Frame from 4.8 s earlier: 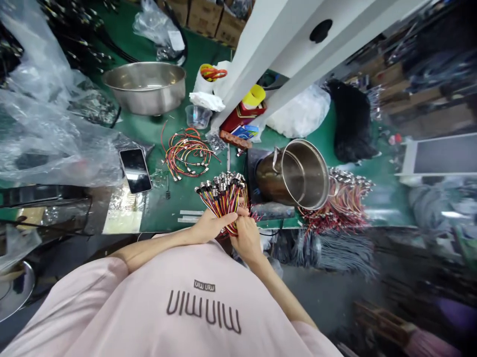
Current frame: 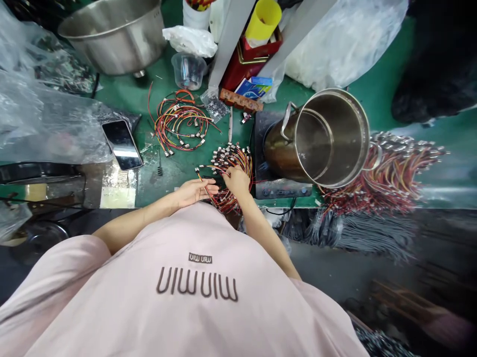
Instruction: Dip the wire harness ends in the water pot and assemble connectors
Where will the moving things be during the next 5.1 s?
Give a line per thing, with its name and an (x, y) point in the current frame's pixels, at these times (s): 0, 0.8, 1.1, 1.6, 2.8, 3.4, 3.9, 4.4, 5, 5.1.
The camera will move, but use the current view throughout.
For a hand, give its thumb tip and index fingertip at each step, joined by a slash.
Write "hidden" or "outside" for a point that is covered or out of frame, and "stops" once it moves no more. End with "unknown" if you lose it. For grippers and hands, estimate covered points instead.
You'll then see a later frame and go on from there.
bunch of red, yellow and black wire harnesses: (208, 190) (208, 185) (206, 184) (204, 181) (197, 184) stops
left hand: (208, 181)/(215, 182) (211, 172)/(212, 173) (205, 170)/(209, 169) (200, 168)/(208, 164) (194, 167)/(200, 168) stops
right hand: (224, 173)/(225, 175) (208, 177)/(209, 180) (212, 173)/(211, 176) (210, 184)/(207, 184) (203, 183)/(200, 185) (235, 176)/(234, 173) (234, 175)/(237, 178) (235, 170)/(236, 169) (234, 166)/(233, 167) (235, 164)/(235, 166)

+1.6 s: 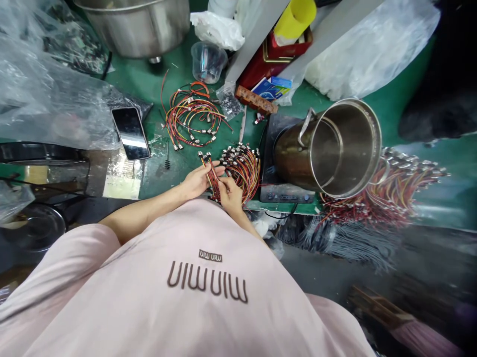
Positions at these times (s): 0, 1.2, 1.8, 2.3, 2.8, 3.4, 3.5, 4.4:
bunch of red, yellow and black wire harnesses: (213, 179) (206, 181) stops
left hand: (211, 165)/(219, 162) (204, 164)/(211, 165) stops
right hand: (220, 182)/(216, 183) (212, 181)/(209, 183) (243, 176)/(242, 173) (243, 175)/(246, 179) (243, 171)/(244, 169) (243, 166)/(242, 167) (245, 165)/(245, 166) (240, 168)/(240, 169)

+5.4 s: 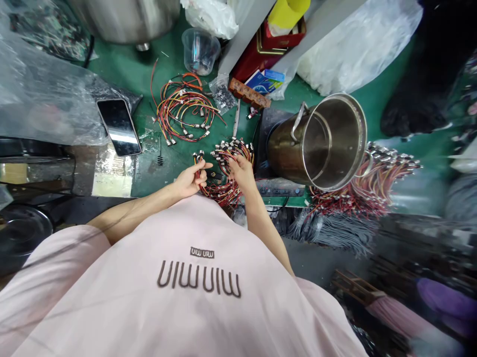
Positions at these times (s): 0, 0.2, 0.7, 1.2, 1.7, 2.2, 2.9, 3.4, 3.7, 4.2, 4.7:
left hand: (205, 160)/(211, 166) (209, 163)/(214, 165) (208, 158)/(202, 174) (210, 159)/(206, 170) (200, 160)/(197, 172) (204, 157)/(201, 170) (213, 159)/(211, 166) (216, 159)/(216, 166) (216, 161)/(215, 167) (210, 158)/(213, 166) (215, 159)/(217, 165)

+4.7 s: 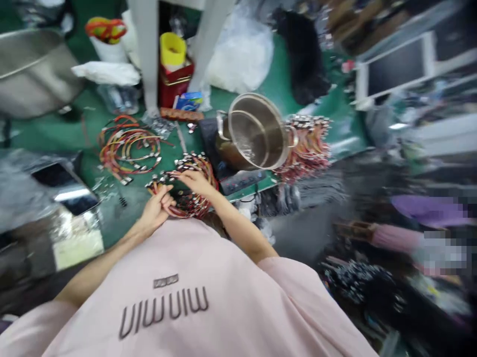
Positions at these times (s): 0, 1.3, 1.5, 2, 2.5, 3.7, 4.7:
left hand: (166, 185)/(170, 189) (159, 182)/(165, 189) (164, 186)/(168, 188) (164, 187)/(160, 198) (165, 188)/(160, 197) (164, 187)/(162, 198) (177, 196)/(174, 199)
right hand: (176, 177)/(178, 183) (164, 198)/(161, 195) (162, 194)/(166, 199) (162, 193)/(169, 195) (161, 196)/(165, 198) (163, 191)/(170, 195) (164, 190)/(170, 190)

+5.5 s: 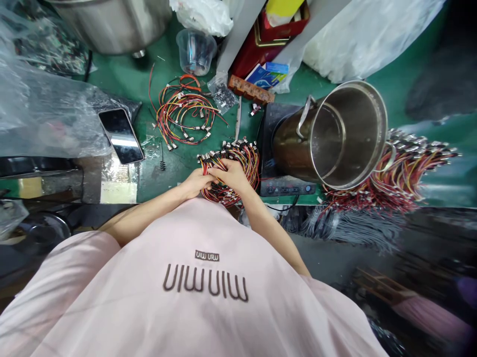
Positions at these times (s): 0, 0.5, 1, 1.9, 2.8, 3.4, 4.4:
bunch of red, yellow and black wire harnesses: (207, 180) (207, 179) (208, 177) (190, 178) (198, 178) stops
left hand: (216, 179)/(216, 178) (223, 175)/(216, 173) (219, 163)/(213, 171) (191, 153)/(197, 163) (199, 152)/(204, 163) (196, 151)/(201, 160) (197, 151)/(200, 162)
right hand: (210, 169)/(214, 173) (213, 162)/(216, 167) (217, 163)/(212, 159) (239, 175)/(235, 177) (249, 169)/(256, 166) (255, 166)/(252, 163) (247, 159)/(241, 156)

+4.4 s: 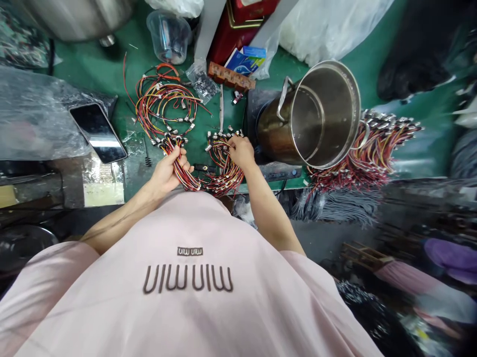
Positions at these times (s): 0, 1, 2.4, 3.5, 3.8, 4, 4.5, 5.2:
bunch of red, yellow and black wire harnesses: (180, 170) (182, 182) (178, 186) (186, 167) (185, 165) (184, 167) (177, 165) (176, 165)
left hand: (179, 142)/(184, 153) (177, 155)/(181, 163) (172, 160)/(178, 169) (198, 151)/(192, 170) (194, 151)/(185, 171) (194, 152)/(192, 162) unknown
right hand: (233, 148)/(227, 146) (215, 156)/(219, 157) (242, 143)/(241, 155) (191, 152)/(188, 145) (196, 157)/(187, 148) (200, 150)/(193, 142) (180, 159)/(172, 150) (235, 156)/(236, 153)

